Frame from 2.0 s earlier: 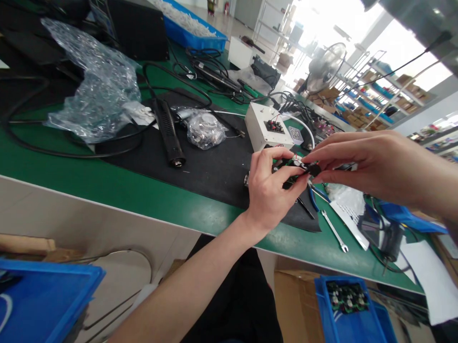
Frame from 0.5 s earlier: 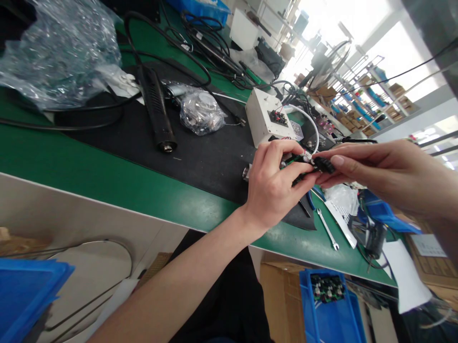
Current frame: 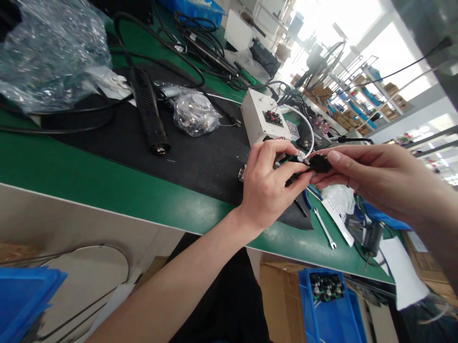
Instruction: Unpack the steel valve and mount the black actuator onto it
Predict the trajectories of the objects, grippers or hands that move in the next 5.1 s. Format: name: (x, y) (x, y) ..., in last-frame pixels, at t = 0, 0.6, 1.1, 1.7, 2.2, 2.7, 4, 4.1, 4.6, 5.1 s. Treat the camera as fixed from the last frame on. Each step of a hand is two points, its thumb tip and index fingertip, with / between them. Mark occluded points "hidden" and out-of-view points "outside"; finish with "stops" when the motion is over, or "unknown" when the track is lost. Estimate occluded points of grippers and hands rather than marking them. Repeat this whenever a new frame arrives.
black actuator with green circuit board on steel valve: (282, 164) (284, 166) (284, 164) (284, 168) (283, 168) (295, 174) stops
left hand: (307, 172)/(308, 169) (309, 171)/(307, 168) (311, 171)/(307, 168) (311, 173)/(308, 170) (310, 172)/(306, 170) (320, 171)/(315, 157) (321, 172)/(315, 158) (323, 173)/(314, 157) (323, 173)/(315, 157) (326, 176)/(314, 158)
right hand: (328, 161)/(311, 158) (323, 177)/(309, 161) (324, 175)/(310, 163) (323, 177)/(307, 166) (307, 168)/(323, 171) (305, 167)/(323, 169) (305, 171)/(319, 171) (305, 166)/(318, 173) (303, 163)/(325, 171) (305, 162)/(329, 177)

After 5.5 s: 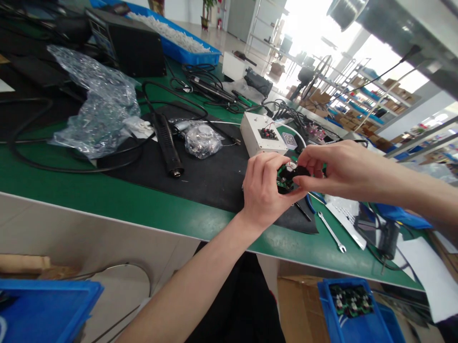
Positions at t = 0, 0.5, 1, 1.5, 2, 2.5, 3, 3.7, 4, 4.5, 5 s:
black actuator with green circuit board on steel valve: (284, 178) (285, 178) (276, 175) (276, 174) (279, 175) (276, 175) (279, 179) (273, 179) (272, 177) (271, 176) (269, 172)
small black connector: (301, 172) (296, 176) (293, 177) (297, 177) (301, 178) (325, 175) (316, 174) (302, 178) (300, 177) (306, 182) (305, 182)
left hand: (305, 181)/(292, 163) (298, 178)/(290, 167) (288, 197)/(269, 155) (283, 198)/(275, 153) (286, 201)/(274, 160) (283, 198)/(267, 146) (296, 190)/(296, 183) (297, 186)/(299, 183) (297, 187)/(299, 184) (299, 186)/(298, 186) (298, 188)/(297, 188)
right hand: (298, 180)/(304, 172) (327, 142)/(337, 133) (297, 182)/(307, 187) (292, 174)/(308, 192) (298, 181)/(313, 197) (328, 177)/(320, 166) (322, 176)/(311, 167) (313, 189)/(301, 176) (315, 190)/(308, 188) (314, 184)/(293, 179) (311, 179)/(290, 179)

